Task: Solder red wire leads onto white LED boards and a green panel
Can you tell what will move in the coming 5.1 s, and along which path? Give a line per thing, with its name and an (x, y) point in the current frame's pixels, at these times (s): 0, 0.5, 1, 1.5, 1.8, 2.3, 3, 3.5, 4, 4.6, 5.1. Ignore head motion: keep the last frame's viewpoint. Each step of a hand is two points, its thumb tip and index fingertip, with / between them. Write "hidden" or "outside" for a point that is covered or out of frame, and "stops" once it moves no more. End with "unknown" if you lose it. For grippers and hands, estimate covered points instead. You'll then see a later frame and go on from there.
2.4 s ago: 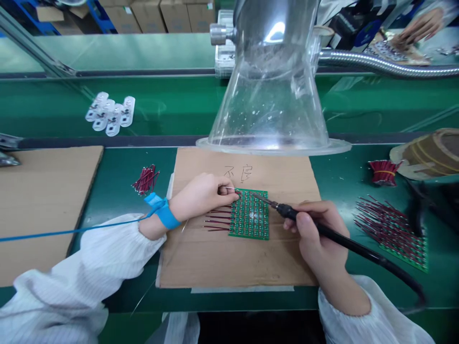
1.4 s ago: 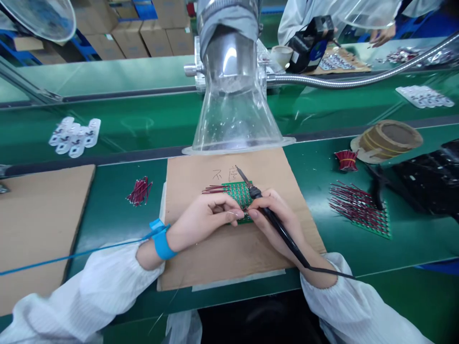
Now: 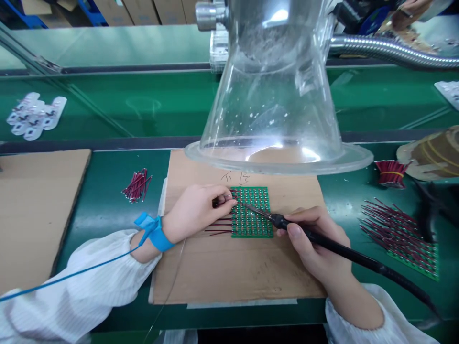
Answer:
black soldering iron: (308, 234) (310, 231) (323, 231) (326, 230) (323, 232) (319, 235) (311, 234) (309, 235) (328, 229) (282, 224) (302, 222)
thin silver solder wire: (177, 269) (177, 269) (177, 270) (174, 270) (174, 273) (176, 274) (175, 273) (175, 275) (175, 274) (128, 279) (121, 281)
left hand: (234, 200)/(228, 204) (235, 200)/(228, 205) (235, 199)/(228, 205) (234, 201)/(233, 203) (235, 206)/(229, 208) (235, 206)/(231, 210) (234, 207)/(229, 211) (234, 206)/(228, 211) (234, 206)/(228, 210) (142, 179)/(136, 178) (135, 177)/(131, 185)
right hand: (284, 225)/(286, 222) (285, 222)/(288, 219) (298, 217)/(297, 217) (307, 217)/(304, 220) (302, 218)/(299, 222) (296, 222)/(296, 224) (287, 224)/(289, 226) (288, 223)/(290, 224) (312, 216)/(306, 217) (256, 233)/(260, 204) (279, 222)/(277, 204)

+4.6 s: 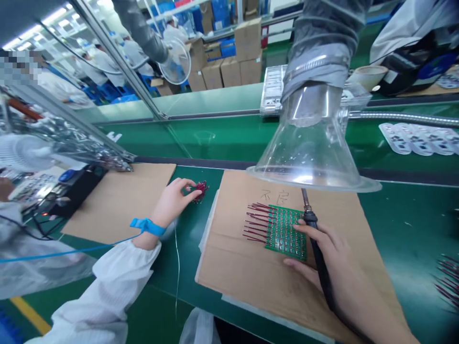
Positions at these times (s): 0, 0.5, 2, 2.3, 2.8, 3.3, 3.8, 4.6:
black soldering iron: (317, 253) (338, 254) (354, 281) (353, 280) (353, 279) (372, 281) (375, 282) (345, 284)
thin silver solder wire: (178, 263) (175, 262) (208, 271) (208, 271) (209, 271) (209, 270) (209, 269) (207, 266)
left hand: (201, 190)/(196, 188) (198, 187)/(194, 192) (271, 230)/(262, 234) (271, 230)/(261, 234) (271, 229)/(261, 234) (269, 227)/(262, 232) (265, 217)/(264, 217) (265, 229)/(258, 231)
right hand: (288, 255)/(294, 229) (313, 249)/(311, 231) (329, 264)/(334, 267) (327, 263)/(333, 267) (327, 262)/(332, 265) (351, 260)/(350, 266) (355, 260)/(351, 268) (318, 265)/(321, 265)

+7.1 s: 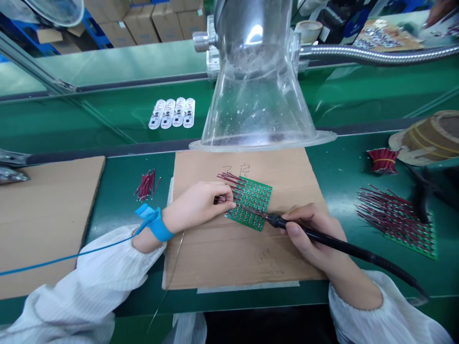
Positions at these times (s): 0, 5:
black soldering iron: (303, 230) (313, 198)
thin silver solder wire: (174, 265) (114, 191)
left hand: (234, 204)/(227, 208) (151, 141)/(141, 147)
right hand: (283, 224)/(284, 222) (297, 194)/(286, 191)

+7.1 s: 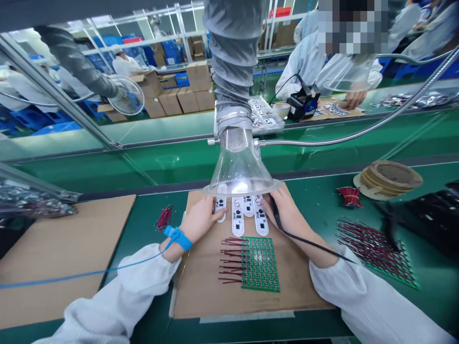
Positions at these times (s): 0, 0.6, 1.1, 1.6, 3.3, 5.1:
black soldering iron: (275, 210) (264, 212) (286, 223) (282, 224) (307, 207) (302, 211)
white LED board: (220, 205) (227, 212) stops
white LED board: (260, 215) (258, 204) stops
left hand: (226, 208)/(218, 208) (234, 212)/(225, 210) (236, 220)/(232, 207) (260, 225)/(251, 206) (223, 201)/(220, 204) unknown
right hand: (262, 201)/(257, 192) (249, 206)/(249, 191) (272, 210)/(265, 212) (266, 218)/(261, 220) (293, 199)/(293, 204) (285, 205)/(285, 205)

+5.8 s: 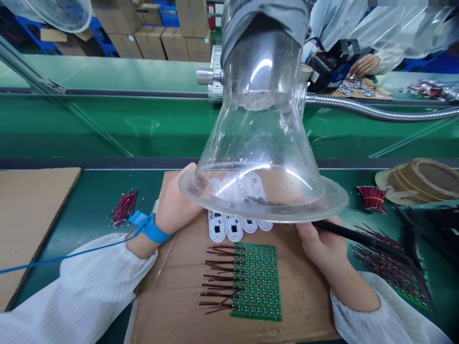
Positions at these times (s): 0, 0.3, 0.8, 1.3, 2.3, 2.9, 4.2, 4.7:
black soldering iron: (323, 225) (323, 223) (316, 223) (317, 226) (296, 226) (291, 221) (276, 221) (272, 221)
thin silver solder wire: hidden hidden (167, 262) (161, 269) (160, 273) (145, 282) (140, 276) (137, 280)
left hand: (214, 182)/(216, 182) (209, 182)/(211, 183) (210, 184)/(212, 184) (208, 183)/(202, 187) (208, 186)/(213, 185) (193, 189)/(192, 195) (188, 197)/(184, 197) (184, 196)/(180, 198)
right hand: (292, 212)/(290, 212) (295, 213)/(293, 213) (286, 212)/(280, 208) (295, 214)/(290, 214) (275, 222)/(272, 214) (271, 216)/(268, 211) (258, 216)/(256, 214) (256, 216)/(254, 213)

